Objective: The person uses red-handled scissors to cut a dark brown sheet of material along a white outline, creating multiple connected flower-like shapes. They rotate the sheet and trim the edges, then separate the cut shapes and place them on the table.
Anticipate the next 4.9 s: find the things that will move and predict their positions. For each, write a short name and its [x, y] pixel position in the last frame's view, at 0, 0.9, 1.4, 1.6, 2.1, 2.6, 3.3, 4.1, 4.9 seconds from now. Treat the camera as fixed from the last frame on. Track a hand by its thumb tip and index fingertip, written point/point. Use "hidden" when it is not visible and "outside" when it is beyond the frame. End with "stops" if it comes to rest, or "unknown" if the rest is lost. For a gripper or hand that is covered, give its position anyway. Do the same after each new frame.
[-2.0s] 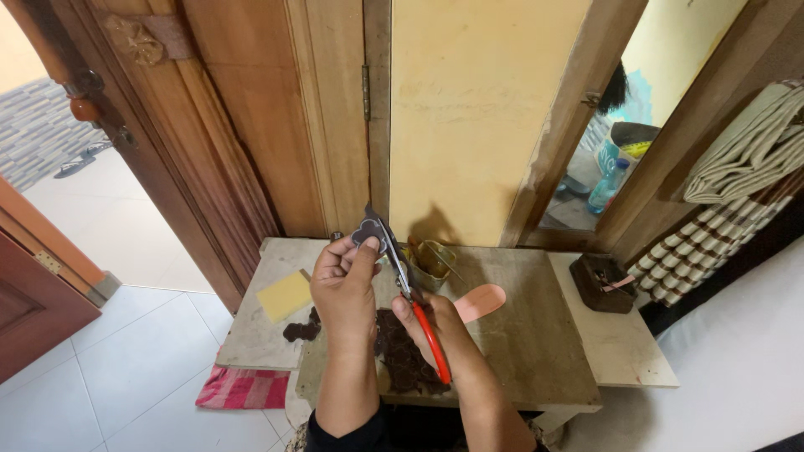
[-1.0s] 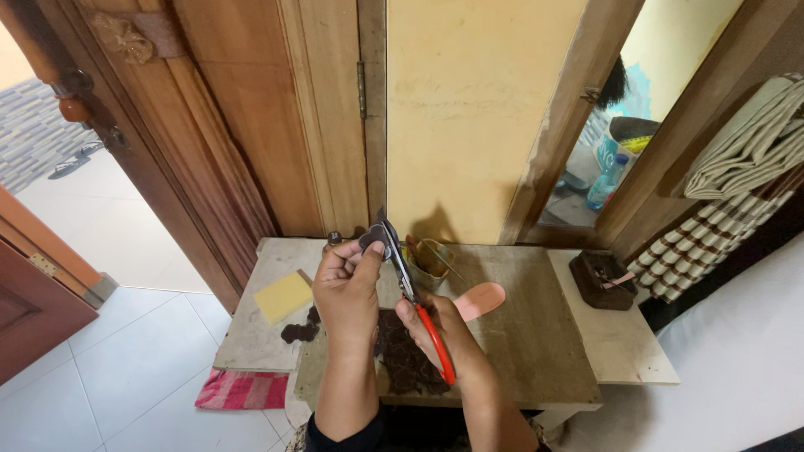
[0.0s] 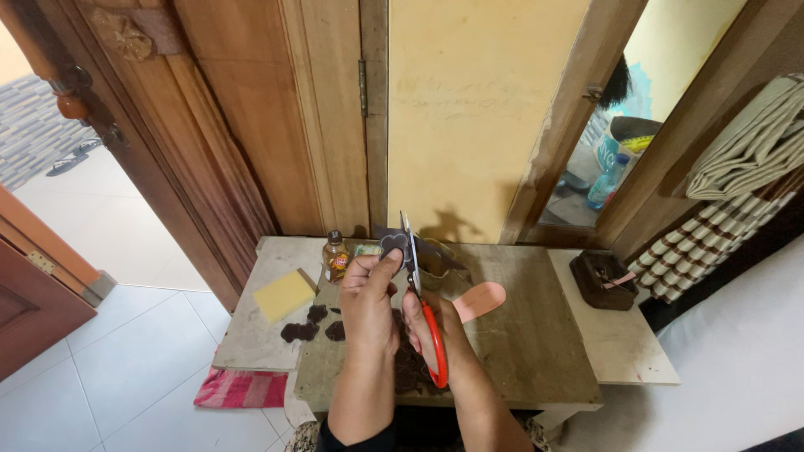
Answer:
small dark brown flower piece: [394, 244] [376, 244] [370, 242] [363, 241] [375, 246] [376, 252] [387, 255] [380, 257] [377, 257]
left hand: [394, 255]/[385, 268] [373, 249]/[367, 256] [368, 245]/[362, 248] [363, 241]/[361, 242] [376, 248]/[370, 244] [378, 254]/[372, 248] [381, 258]/[375, 260] [375, 254]/[369, 256] [379, 255]/[374, 252]
right hand: [410, 295]/[406, 317] [399, 307]/[402, 330] [396, 306]/[402, 327] [391, 309]/[397, 326] [401, 307]/[402, 325] [398, 314]/[401, 329] [403, 308]/[406, 327] [401, 309]/[405, 328] [405, 312]/[415, 335]

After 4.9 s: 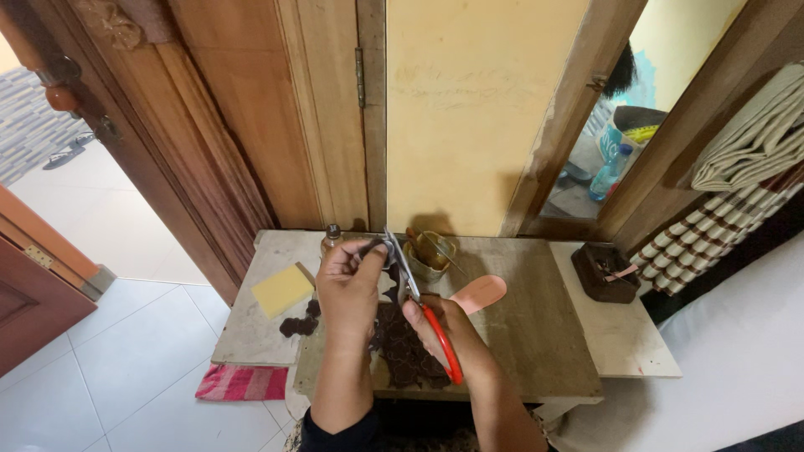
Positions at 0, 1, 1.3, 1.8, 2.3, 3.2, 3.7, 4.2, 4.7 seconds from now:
red-handled scissors: [418, 300] [448, 289] [439, 293] [436, 296] [433, 300] [432, 298] [454, 295] [447, 291] [474, 283]
small dark brown flower piece: [377, 250] [319, 295] [309, 304] stops
dark brown strip with white flower outlines: hidden [419, 334] [419, 334] [419, 334] [419, 334] [412, 301] [426, 314] [410, 283] [398, 267]
left hand: [379, 247]/[374, 244] [349, 302]/[346, 294] [327, 298]/[293, 294] [404, 342]/[380, 325] [405, 344]/[379, 332] [409, 296]/[400, 285] [391, 301]/[367, 284] [404, 275]/[403, 254] [386, 258]/[384, 244]
right hand: [405, 306]/[416, 329] [431, 294]/[441, 319] [421, 295]/[432, 320] [416, 302]/[431, 320] [414, 306]/[434, 328] [408, 311]/[421, 313] [429, 307]/[443, 308] [414, 306]/[432, 302] [430, 297]/[445, 293]

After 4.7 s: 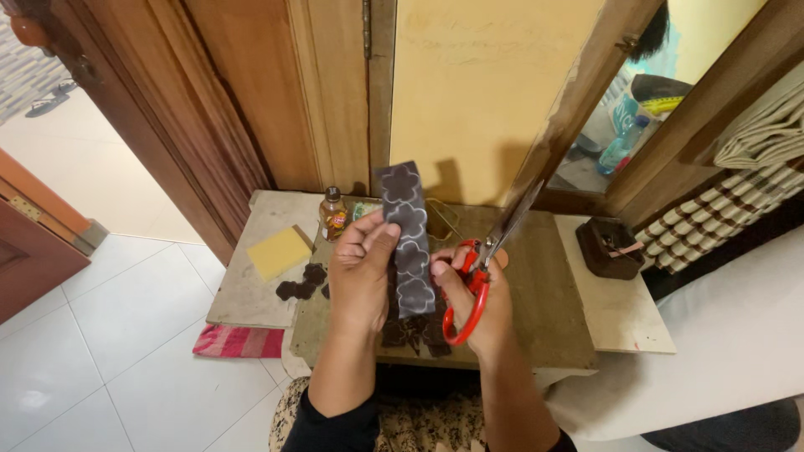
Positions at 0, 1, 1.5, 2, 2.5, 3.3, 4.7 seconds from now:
red-handled scissors: [485, 256] [506, 261] [507, 259] [501, 256] [419, 272] [423, 275] [429, 276]
dark brown strip with white flower outlines: [408, 239] [383, 230] [402, 251] [410, 285] [378, 257] [386, 259] [397, 274]
left hand: [392, 227]/[391, 212] [423, 245]/[418, 242] [443, 290]/[433, 322] [429, 258]/[430, 256] [381, 225]/[387, 228] [389, 229]/[394, 234] [403, 239]/[410, 258]
right hand: [437, 269]/[454, 265] [457, 265]/[471, 261] [466, 260]/[480, 256] [453, 265]/[468, 259] [401, 284]/[410, 295] [413, 282]/[409, 301] [409, 286]/[419, 299]

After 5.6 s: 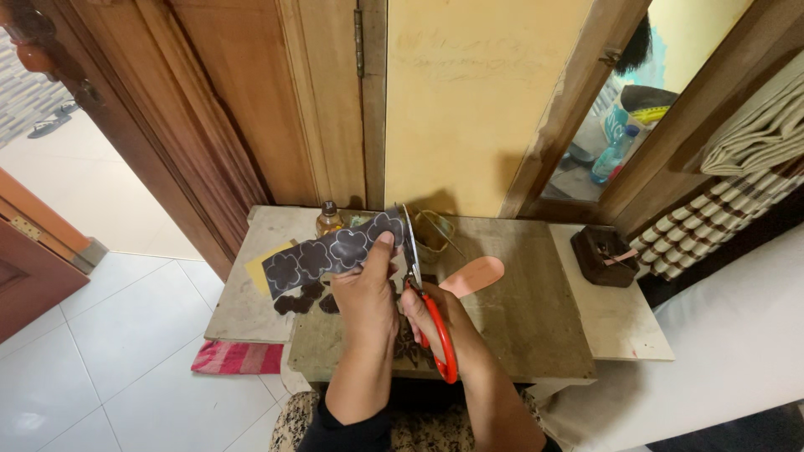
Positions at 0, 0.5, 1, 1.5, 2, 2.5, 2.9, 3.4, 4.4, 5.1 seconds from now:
dark brown strip with white flower outlines: [334, 252] [338, 252] [340, 252] [339, 249] [343, 233] [347, 226] [343, 219] [343, 217] [350, 216] [360, 236]

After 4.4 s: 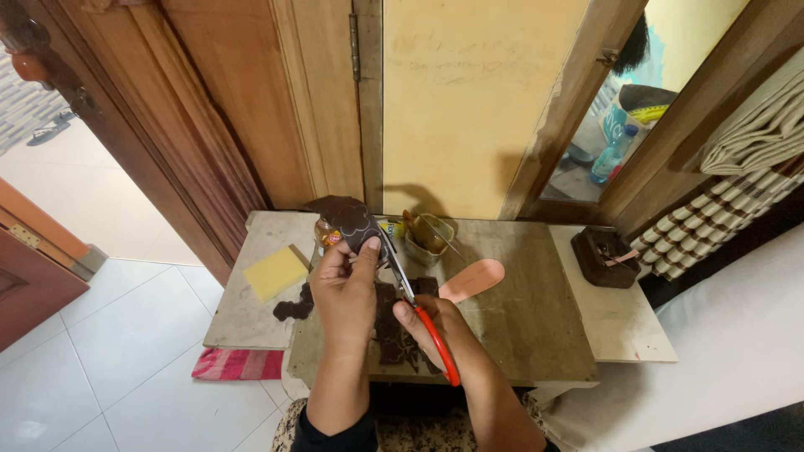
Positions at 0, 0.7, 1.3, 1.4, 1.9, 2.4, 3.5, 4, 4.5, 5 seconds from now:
red-handled scissors: [410, 298] [422, 288] [431, 279] [425, 283] [406, 294] [406, 296] [412, 299] stops
dark brown strip with white flower outlines: [348, 218] [359, 238] [350, 222] [356, 214] [358, 217] [375, 219] [386, 219] [389, 222] [387, 222] [394, 222]
left hand: [372, 243]/[375, 244] [397, 248]/[393, 239] [376, 244]/[373, 235] [371, 246]/[367, 229] [357, 236]/[350, 215] [373, 240]/[365, 222] [378, 248]/[370, 235] [378, 245]/[362, 235] [372, 246]/[358, 240] [381, 246]/[370, 240]
right hand: [397, 305]/[410, 329] [411, 291]/[415, 318] [416, 286]/[418, 314] [412, 291]/[415, 319] [397, 307]/[408, 330] [399, 306]/[403, 327] [403, 306]/[403, 323] [405, 308]/[404, 325] [404, 309]/[406, 327] [412, 306]/[403, 321]

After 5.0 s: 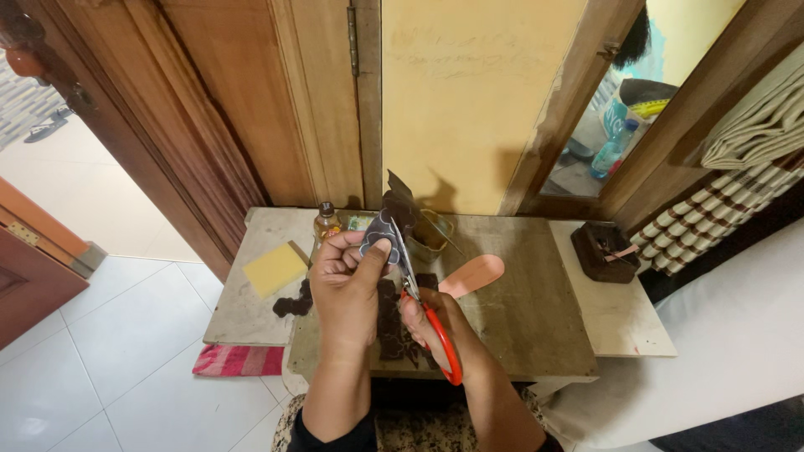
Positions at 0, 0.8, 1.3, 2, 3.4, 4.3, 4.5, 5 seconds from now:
dark brown strip with white flower outlines: [393, 218] [400, 209] [401, 210] [413, 223] [418, 238] [408, 247] [409, 247] [415, 245]
left hand: [380, 243]/[369, 236] [381, 245]/[369, 237] [382, 243]/[377, 236] [382, 249]/[387, 249] [385, 248]/[392, 253] stops

